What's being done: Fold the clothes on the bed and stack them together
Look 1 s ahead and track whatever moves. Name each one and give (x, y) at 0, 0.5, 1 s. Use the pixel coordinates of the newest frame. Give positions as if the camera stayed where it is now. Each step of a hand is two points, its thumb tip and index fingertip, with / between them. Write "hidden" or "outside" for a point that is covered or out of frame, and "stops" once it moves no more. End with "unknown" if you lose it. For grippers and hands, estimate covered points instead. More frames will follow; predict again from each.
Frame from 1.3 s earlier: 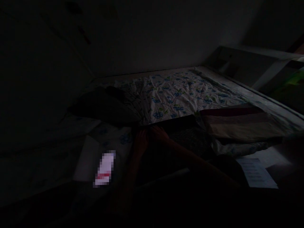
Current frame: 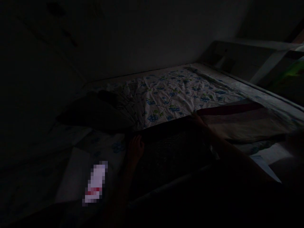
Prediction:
right hand: (186, 119)/(189, 115) (189, 119)/(191, 117) (145, 138)/(144, 137)

